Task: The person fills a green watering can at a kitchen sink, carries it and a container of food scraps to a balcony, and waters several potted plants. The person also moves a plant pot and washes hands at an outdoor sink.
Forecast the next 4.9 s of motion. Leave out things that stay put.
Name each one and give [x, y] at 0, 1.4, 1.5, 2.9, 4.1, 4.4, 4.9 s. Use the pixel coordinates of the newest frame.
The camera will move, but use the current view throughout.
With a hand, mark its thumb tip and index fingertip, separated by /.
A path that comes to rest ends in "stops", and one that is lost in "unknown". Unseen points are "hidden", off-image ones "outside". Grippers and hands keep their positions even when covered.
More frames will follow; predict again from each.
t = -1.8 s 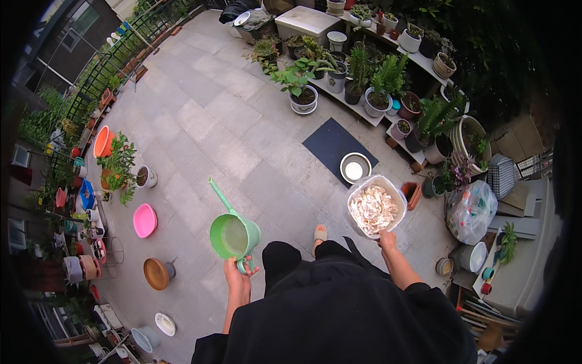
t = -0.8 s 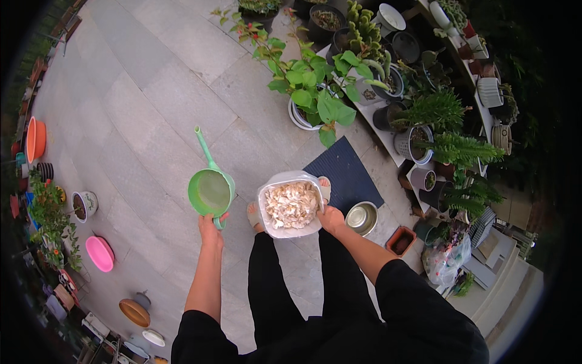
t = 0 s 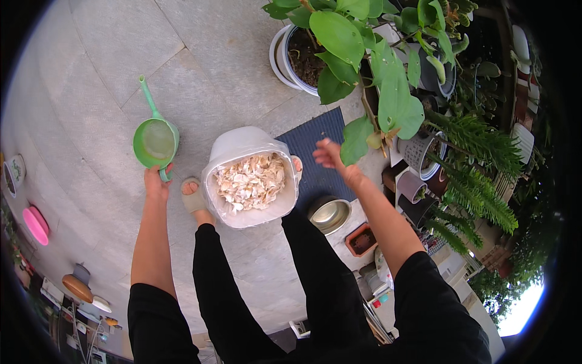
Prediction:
leafy plant in a white pot with blue rim: [311, 59] [319, 47] [317, 45] [230, 50] [231, 62] stops
white plant saucer: [280, 62] [280, 62] [280, 62] [280, 62] [295, 57] [298, 54] [339, 114]
left hand: [158, 165]/[158, 159] [270, 44]/[266, 43] [268, 44]/[264, 43] [169, 56]/[167, 58] [147, 92]/[146, 90] [149, 86]/[147, 84] [105, 160]/[105, 163]
right hand: [326, 141]/[317, 146] [353, 65]/[353, 62] [353, 64]/[353, 61] [286, 60]/[286, 60] [302, 84]/[293, 90] [299, 81]/[297, 83] [341, 147]/[338, 145]

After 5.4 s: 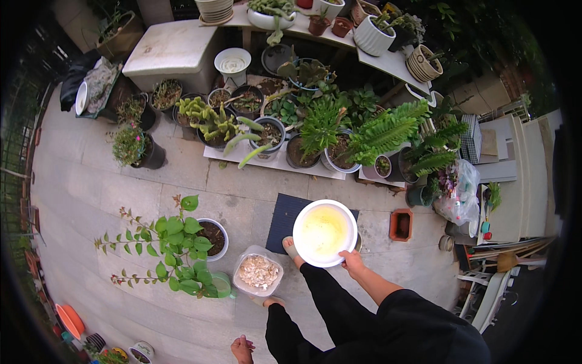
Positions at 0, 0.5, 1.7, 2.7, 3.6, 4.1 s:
white plant saucer: [325, 233] [358, 218] [422, 254] [448, 269] [451, 304] [460, 258]
left hand: [238, 337]/[245, 342] [249, 355]/[254, 359] outside [316, 357]/[317, 358] [313, 320]/[314, 323] [346, 326]/[345, 328]
right hand: [339, 252]/[339, 251] [377, 241]/[376, 238] [425, 280]/[424, 275] [446, 290]/[443, 289] [443, 320]/[441, 318] [459, 274]/[456, 274]

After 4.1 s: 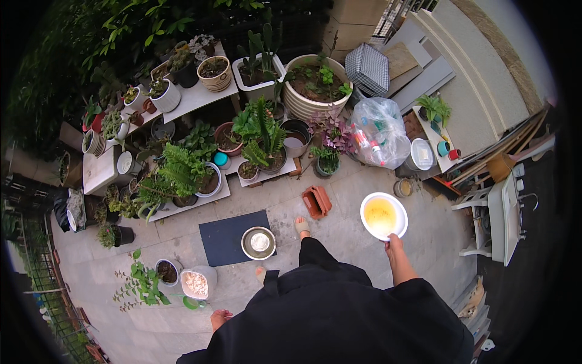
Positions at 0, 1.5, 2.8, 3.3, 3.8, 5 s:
white plant saucer: [384, 217] [265, 204] [179, 240] [184, 241] [177, 236] [180, 237]
left hand: [223, 309]/[226, 311] [265, 358]/[269, 357] [185, 334]/[188, 334] [177, 312]/[180, 312] [183, 296]/[186, 294] [160, 285]/[161, 284]
right hand: [389, 235]/[389, 234] [286, 212]/[288, 211] [176, 243]/[182, 243] [181, 242]/[186, 243] [177, 238]/[180, 234] [168, 256]/[169, 255]

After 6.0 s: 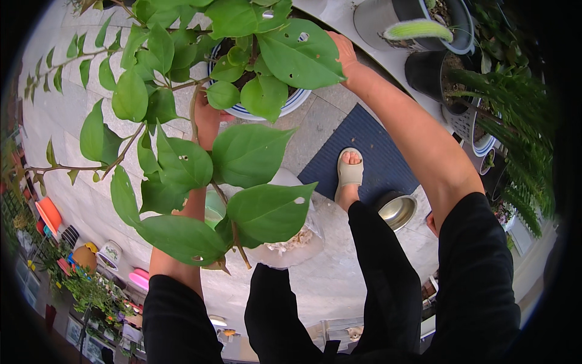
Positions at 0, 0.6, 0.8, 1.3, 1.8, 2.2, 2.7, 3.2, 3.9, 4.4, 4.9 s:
green watering can: [214, 207] [214, 207] [214, 207] [211, 216] [196, 226] [185, 274] [180, 318] [177, 325] [157, 343] [149, 359] outside
leafy plant in a white pot with blue rim: [259, 69] [258, 77] [278, 67] [239, 87] stops
left hand: [215, 95]/[215, 88] [196, 118]/[193, 113] [171, 192]/[170, 193] [225, 223]/[226, 220] [209, 237]/[210, 232] [207, 287]/[209, 283] [202, 324]/[202, 317] [197, 330]/[197, 324] [183, 350]/[185, 344] outside/[178, 359] outside
right hand: [304, 42]/[304, 41] [319, 59]/[317, 46] [346, 123]/[344, 112] [349, 201]/[351, 202] [248, 263]/[231, 257] [214, 288]/[217, 283] [221, 296]/[222, 283] [201, 297]/[202, 285] [194, 330]/[194, 318] [175, 345]/[173, 333] [170, 358]/[165, 346]

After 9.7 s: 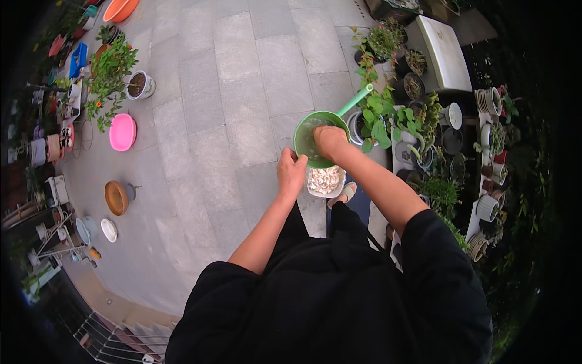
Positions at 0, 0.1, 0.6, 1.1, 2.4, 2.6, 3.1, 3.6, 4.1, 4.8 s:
green watering can: [321, 138] [325, 139] [328, 141] [329, 144] [314, 150] [314, 152] [325, 147] [334, 146] [333, 144] [322, 144]
left hand: [302, 157]/[295, 159] [305, 156]/[297, 158] [308, 158]/[302, 161] [309, 160]/[304, 164] [299, 161]/[295, 163] [299, 158]/[296, 159] [314, 149]/[312, 149] [327, 146]/[323, 146] [326, 145]/[322, 145] [315, 145]/[311, 145]
right hand: [320, 145]/[319, 139] [323, 153]/[323, 149] [323, 157]/[323, 151] [323, 162]/[323, 158] [322, 153]/[324, 153] [342, 169]/[339, 161] [381, 182]/[381, 177] [382, 178]/[383, 172] [383, 180]/[383, 174] [381, 173]/[382, 167]

